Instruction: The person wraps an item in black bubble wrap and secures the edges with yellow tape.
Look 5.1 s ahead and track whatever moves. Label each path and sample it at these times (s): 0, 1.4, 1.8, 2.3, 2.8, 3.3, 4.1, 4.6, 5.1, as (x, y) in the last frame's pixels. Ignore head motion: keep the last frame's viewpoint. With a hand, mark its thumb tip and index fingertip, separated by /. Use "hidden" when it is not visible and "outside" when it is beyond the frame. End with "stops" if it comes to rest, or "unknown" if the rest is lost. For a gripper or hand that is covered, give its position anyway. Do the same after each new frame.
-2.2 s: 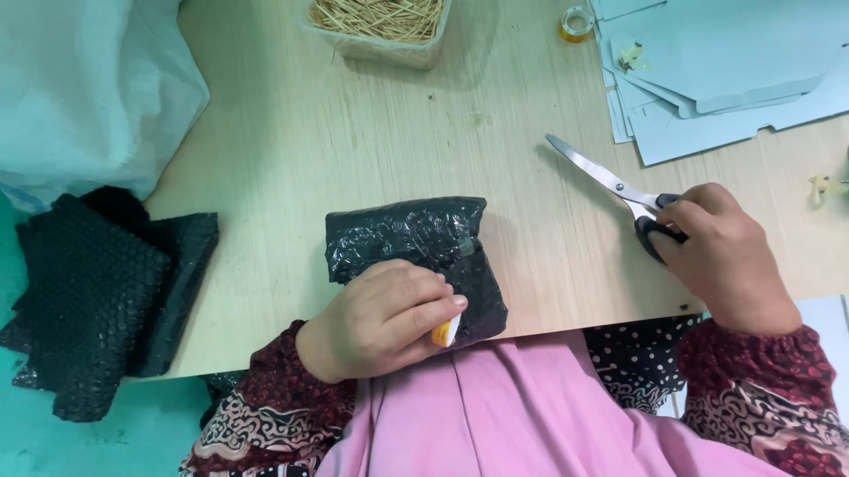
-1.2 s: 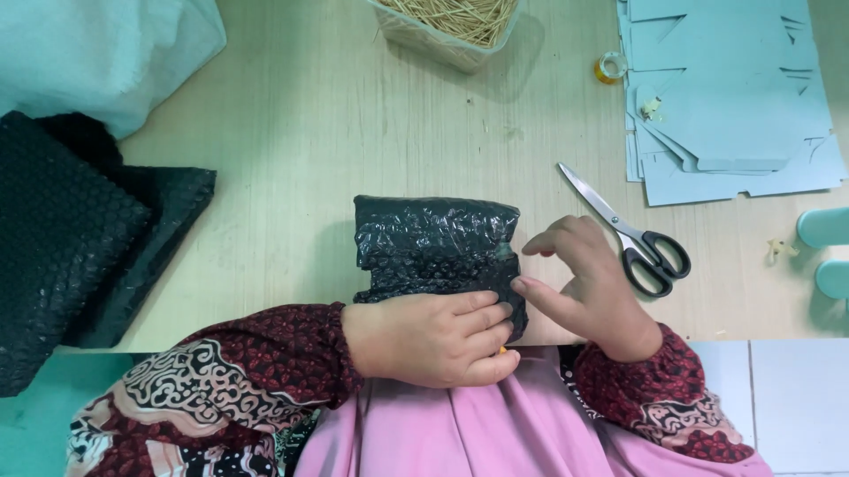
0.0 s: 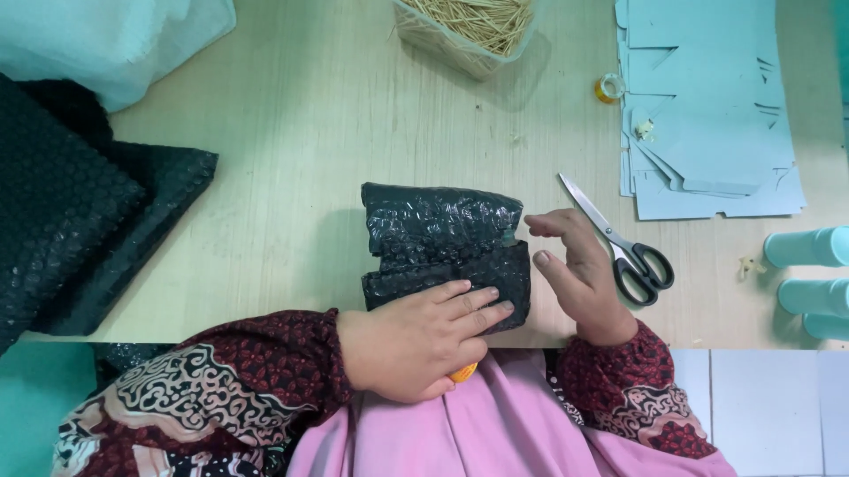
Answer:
black bubble-wrapped package: (446, 257) (450, 241) (450, 241) (443, 245) (437, 245) (432, 241) (437, 237) (437, 238) (445, 238)
yellow tape roll: (463, 371) (453, 352) (453, 351) (451, 352) (448, 351) (447, 350) (448, 347) (452, 347) (464, 327)
left hand: (456, 388)/(469, 352) (440, 360)/(470, 336) (444, 366)/(468, 336) (446, 360)/(461, 336) (444, 354)/(455, 335) (445, 354)/(460, 332) (447, 354)/(460, 335) (449, 365)/(463, 340) (461, 357)/(489, 326)
right hand: (539, 250)/(529, 220) (523, 243)/(520, 247) (515, 249)/(513, 256) (527, 274)/(504, 266) (540, 264)/(512, 254) (534, 272)/(508, 267) (551, 235)/(500, 209) (552, 272)/(508, 258) (536, 340)/(533, 333)

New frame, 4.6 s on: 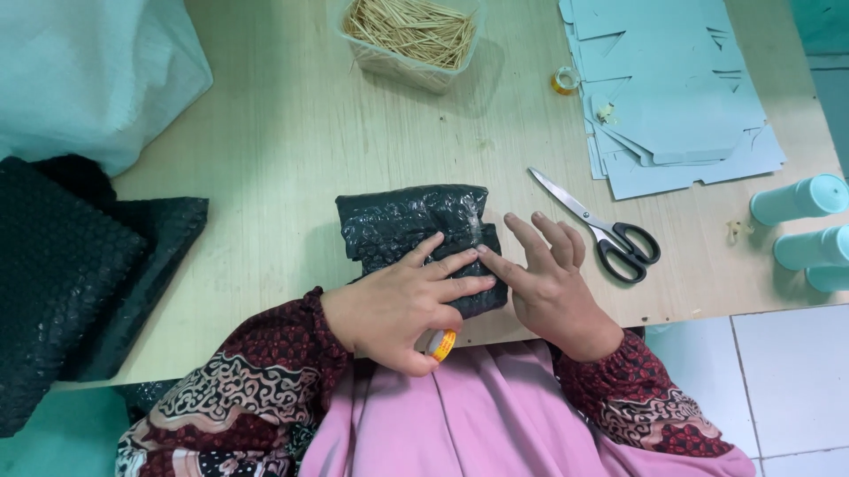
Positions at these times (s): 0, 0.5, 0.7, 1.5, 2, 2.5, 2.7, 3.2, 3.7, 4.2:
yellow tape roll: (440, 344) (446, 323) (446, 319) (533, 374) (591, 372) (584, 338) (583, 337) (594, 351) hidden hidden
left hand: (435, 360)/(448, 335) (441, 350)/(466, 317) (448, 347)/(465, 312) (535, 400)/(532, 371) (601, 359)/(595, 354) (590, 302)/(593, 295) (589, 303)/(598, 286) (511, 425)/(500, 406) (355, 179)/(381, 171) (389, 226)/(406, 196)
right hand: (525, 259)/(479, 252) (511, 324)/(504, 317) (491, 343)/(488, 330) (517, 379)/(533, 351) (588, 377)/(580, 360) (593, 335)/(579, 339) (593, 334)/(580, 336) (650, 407)/(662, 367) (399, 300)/(388, 253) (379, 290)/(381, 284)

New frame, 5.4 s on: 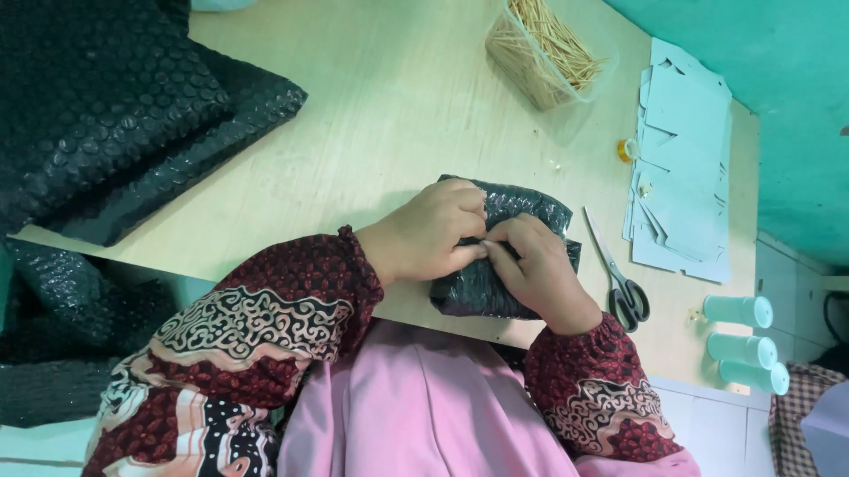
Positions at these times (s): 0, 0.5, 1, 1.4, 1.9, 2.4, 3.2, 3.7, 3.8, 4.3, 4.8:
yellow tape roll: (601, 374) (601, 374) (601, 374) (601, 374) (601, 374) (601, 374) (601, 374) (601, 374) (601, 374) (586, 374) (618, 388)
left hand: (485, 249)/(485, 242) (487, 248)/(476, 247) (480, 240)/(466, 244) (478, 243)/(483, 248) (488, 253)/(487, 247) (500, 254)/(491, 249) (474, 285)/(486, 255) (475, 287)/(490, 257) (474, 286)/(489, 257) (479, 277)/(486, 255) (478, 275)/(488, 255)
right hand: (488, 241)/(489, 242) (541, 251)/(533, 233) (507, 245)/(517, 249) (504, 247)/(517, 248) (510, 244)/(516, 230) (519, 241)/(518, 236) (511, 337)/(526, 270) (677, 401)/(688, 392) (619, 399)/(642, 387) (569, 378)/(596, 377) (620, 387)/(618, 379)

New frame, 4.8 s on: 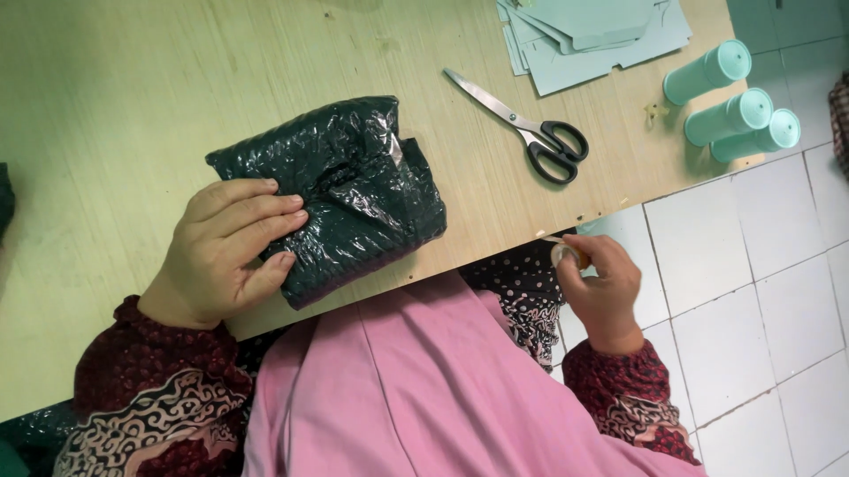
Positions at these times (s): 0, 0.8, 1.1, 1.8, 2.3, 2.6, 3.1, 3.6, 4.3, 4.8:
black bubble-wrapped package: (337, 195) (299, 202) (292, 196) (292, 187) (289, 187) (291, 187) (295, 182) (309, 179) (313, 182) (311, 186)
yellow tape roll: (564, 256) (292, 204) (273, 196) (254, 191) (250, 205) (257, 205) (256, 208) (250, 199) (238, 249) (291, 237)
left hand: (297, 250)/(305, 217) (282, 258)/(290, 224) (282, 256)/(283, 227) (284, 257)/(281, 230) (284, 257)/(277, 228) (286, 256)/(275, 230) (293, 254)/(292, 210) (308, 254)/(292, 223) (311, 254)/(278, 231) (306, 253)/(276, 229)
right hand: (573, 249)/(565, 243) (363, 173)/(335, 163) (345, 167)/(323, 158) (337, 163)/(314, 155) (329, 172)/(304, 165) (335, 176)/(311, 169) (328, 178)/(304, 172) (324, 207)/(314, 174) (328, 230)/(310, 221) (354, 268)/(345, 208)

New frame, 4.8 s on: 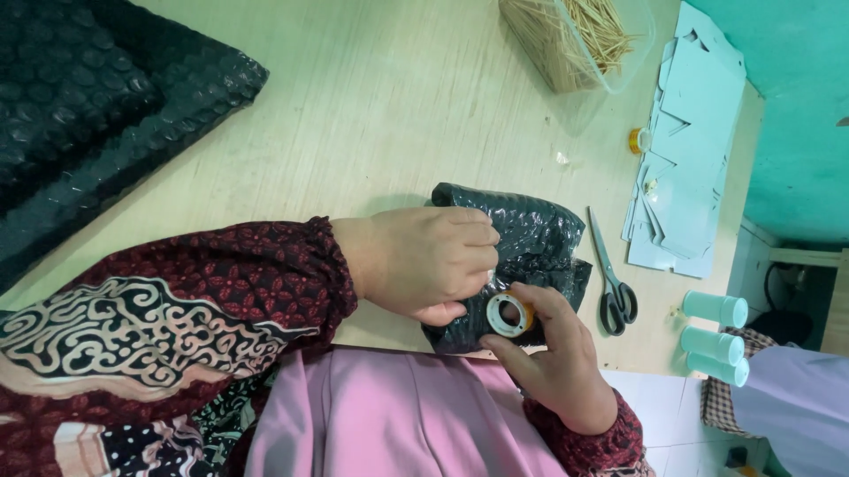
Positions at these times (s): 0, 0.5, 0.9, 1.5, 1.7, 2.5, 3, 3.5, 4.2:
yellow tape roll: (509, 314) (504, 338) (499, 338) (498, 337) (499, 337) (497, 333) (500, 332) (503, 317) (531, 323)
left hand: (462, 309)/(452, 276) (459, 311)/(454, 274) (458, 303)/(459, 279) (503, 312)/(468, 273) (503, 280)/(472, 275) (493, 291)/(498, 260) (480, 289)/(505, 269) (498, 284)/(479, 278) (460, 282)/(509, 272)
right hand: (485, 339)/(514, 292) (502, 374)/(500, 312) (505, 372)/(490, 313) (482, 382)/(490, 309) (471, 358)/(495, 309) (479, 367)/(489, 297) (478, 343)/(498, 305) (484, 324)/(506, 292) (527, 344)/(544, 303)

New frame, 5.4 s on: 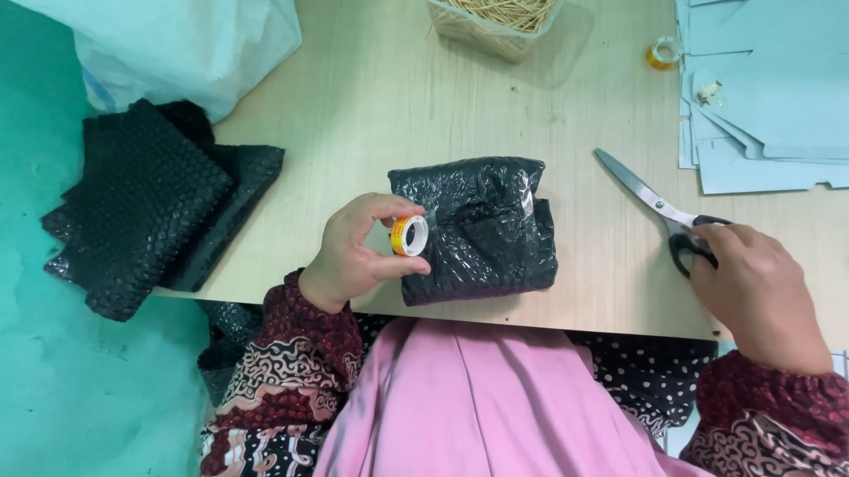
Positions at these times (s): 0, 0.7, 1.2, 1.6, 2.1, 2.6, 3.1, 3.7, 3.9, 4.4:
black bubble-wrapped package: (475, 231) (475, 231) (475, 231) (475, 231) (475, 231) (465, 227) (452, 222) (457, 219) stops
black-handled scissors: (669, 212) (561, 246) (535, 244) (538, 241) (624, 223) (655, 229) (596, 233) stops
yellow tape roll: (409, 235) (419, 211) (423, 210) (419, 202) (369, 285) (415, 319) (404, 317) (394, 313) (396, 313) (407, 311)
left hand: (430, 270)/(415, 215) (435, 245)/(427, 194) (440, 247)/(431, 191) (438, 236)/(425, 185) (380, 330)/(372, 262) (427, 356)/(423, 305) (414, 356)/(417, 295) (401, 354)/(405, 294) (402, 354)/(408, 294) (415, 352)/(419, 291)
right hand: (713, 259)/(701, 232) (608, 278)/(591, 225) (579, 270)/(561, 231) (578, 269)/(566, 235) (626, 273)/(649, 242) (667, 278)/(686, 250) (431, 234)/(418, 222) (433, 218)/(428, 217) (439, 208)/(438, 213) (438, 229)/(432, 217)

